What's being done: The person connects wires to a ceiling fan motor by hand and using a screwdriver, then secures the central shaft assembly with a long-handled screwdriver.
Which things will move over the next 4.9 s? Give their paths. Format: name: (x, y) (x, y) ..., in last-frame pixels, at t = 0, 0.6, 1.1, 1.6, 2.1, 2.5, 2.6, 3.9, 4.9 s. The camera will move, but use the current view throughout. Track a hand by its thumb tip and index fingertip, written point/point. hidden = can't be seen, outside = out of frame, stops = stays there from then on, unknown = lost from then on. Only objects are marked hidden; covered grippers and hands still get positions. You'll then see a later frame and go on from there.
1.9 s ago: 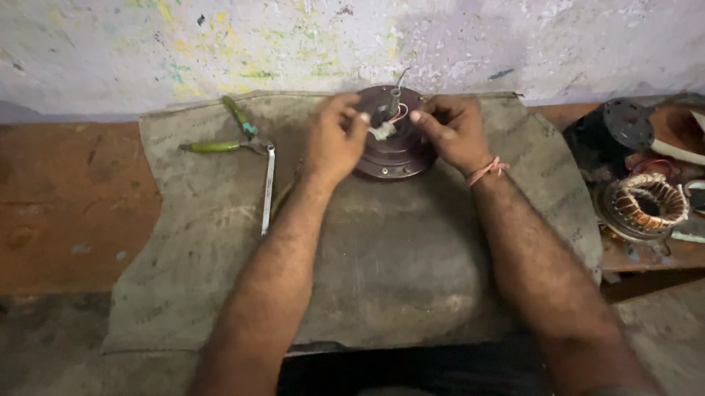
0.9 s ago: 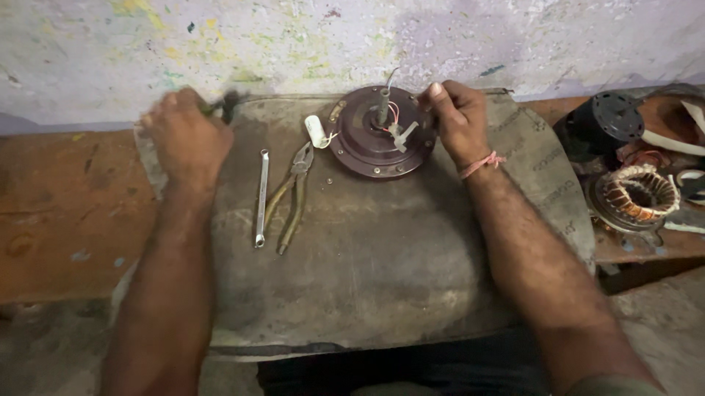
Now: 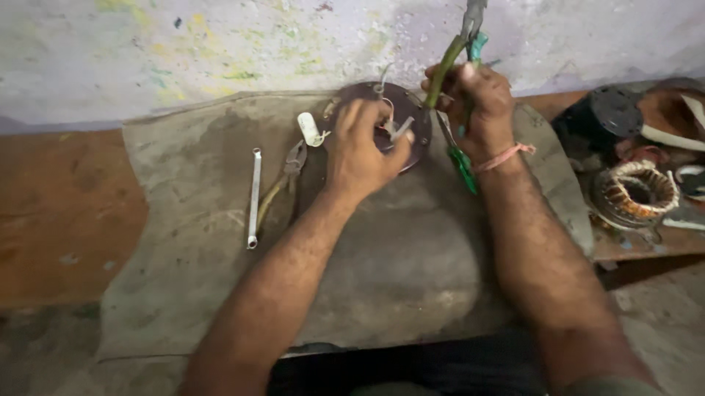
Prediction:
green-handled cutting pliers: (465, 46) (436, 71) (418, 114) (420, 134) (420, 139) (419, 138) (418, 139) (409, 139) (418, 144)
small grey plastic bracket: (399, 129) (387, 117) (356, 104) (366, 110) (372, 115) (371, 117) (371, 117) (367, 113) (370, 106)
left hand: (408, 132)/(389, 111) (394, 125)/(383, 111) (361, 109)/(352, 79) (369, 114)/(367, 100) (378, 127)/(375, 112) (378, 128)/(375, 111) (378, 127)/(376, 111) (377, 118)/(368, 107) (375, 116)/(370, 98)
right hand: (470, 69)/(445, 69) (419, 112)/(421, 94) (430, 148)/(422, 126) (433, 161)/(428, 135) (435, 168)/(427, 139) (433, 169)/(426, 138) (433, 169)/(426, 137) (413, 166)/(419, 146) (418, 170)/(416, 170)

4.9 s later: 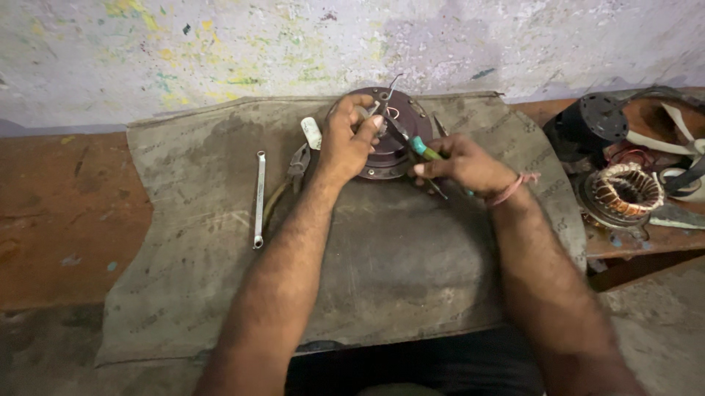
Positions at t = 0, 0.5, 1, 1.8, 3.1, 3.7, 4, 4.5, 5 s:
green-handled cutting pliers: (418, 147) (409, 144) (407, 140) (407, 150) (407, 144) (411, 149) (410, 152) (433, 147) (489, 119)
small grey plastic bracket: (371, 112) (369, 112) (364, 110) (368, 110) (367, 110) (369, 109) (366, 111) (351, 99) hidden
left hand: (377, 121)/(371, 104) (373, 119)/(369, 102) (370, 116)/(363, 96) (373, 120)/(367, 86) (372, 116)/(362, 92) (372, 115)/(363, 96) (369, 121)/(365, 89) (355, 111)/(344, 82) (339, 100)/(302, 62)
right hand: (418, 172)/(416, 172) (423, 175)/(417, 143) (429, 171)/(417, 139) (413, 175)/(410, 182) (435, 178)/(418, 142) (416, 174)/(424, 159) (413, 179)/(425, 184) (442, 169)/(433, 176) (479, 146)/(491, 133)

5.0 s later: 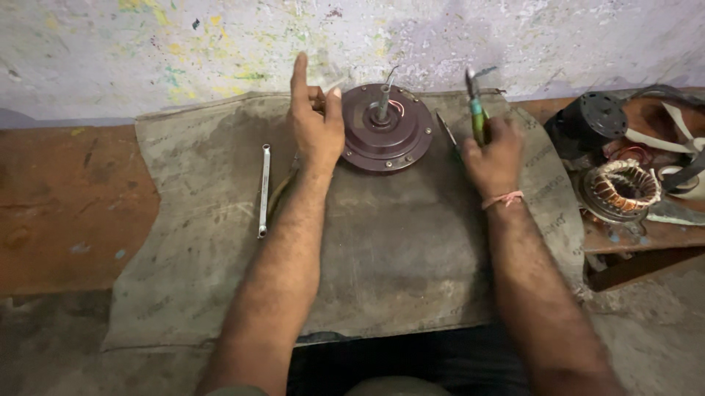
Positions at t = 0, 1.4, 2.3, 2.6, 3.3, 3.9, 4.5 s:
maroon ceiling fan motor: (383, 129) (379, 130) (379, 139) stops
green-handled cutting pliers: (476, 108) (455, 124) (455, 124) (455, 124) (455, 124) hidden hidden
green-handled screwdriver: (455, 146) (465, 122) (443, 129) (451, 119) (423, 35) (395, 47) (396, 47)
left hand: (336, 93)/(300, 56) (341, 103)/(339, 88) (354, 112)/(326, 102) (352, 107)/(339, 89) (356, 118)/(337, 98) stops
right hand: (472, 139)/(484, 127) (460, 135)/(474, 122) (444, 139)/(441, 126) (453, 132)/(455, 116) (423, 13)/outside (397, 33)/outside (398, 31)/outside

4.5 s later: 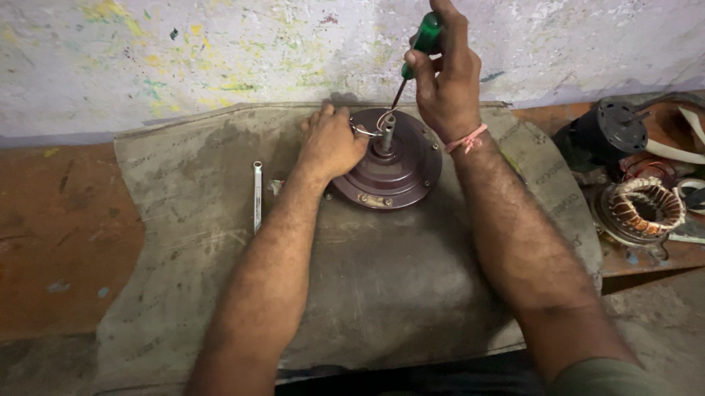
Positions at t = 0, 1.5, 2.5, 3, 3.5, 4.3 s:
green-handled screwdriver: (411, 66) (399, 58) (399, 60) (408, 54) (398, 61) (398, 63)
left hand: (363, 132)/(345, 116) (368, 142)/(356, 103) stops
right hand: (412, 49)/(437, 8) outside/(404, 9) outside/(399, 11) outside/(416, 6) outside/(398, 12) outside/(391, 12)

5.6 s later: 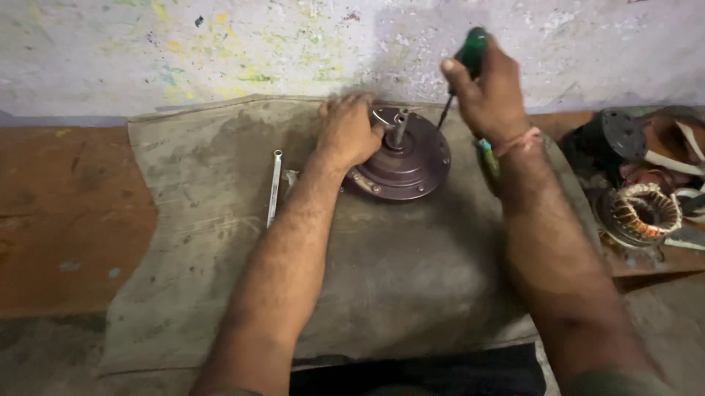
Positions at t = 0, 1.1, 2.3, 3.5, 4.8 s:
right hand: (447, 62)/(461, 47) (447, 61)/(509, 16) (449, 47)/(481, 18) (456, 53)/(478, 10) (438, 43)/(480, 2)

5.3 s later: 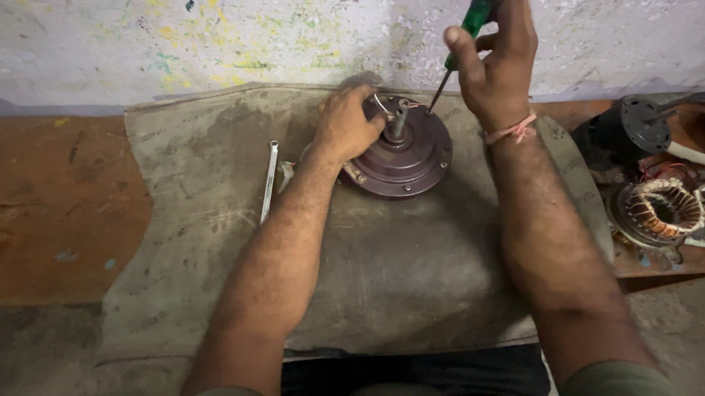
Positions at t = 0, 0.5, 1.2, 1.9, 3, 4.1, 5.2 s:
right hand: (447, 30)/outside (446, 35)/outside (441, 21)/outside (455, 43)/(466, 2) (457, 39)/(471, 1) (458, 44)/outside (454, 28)/outside

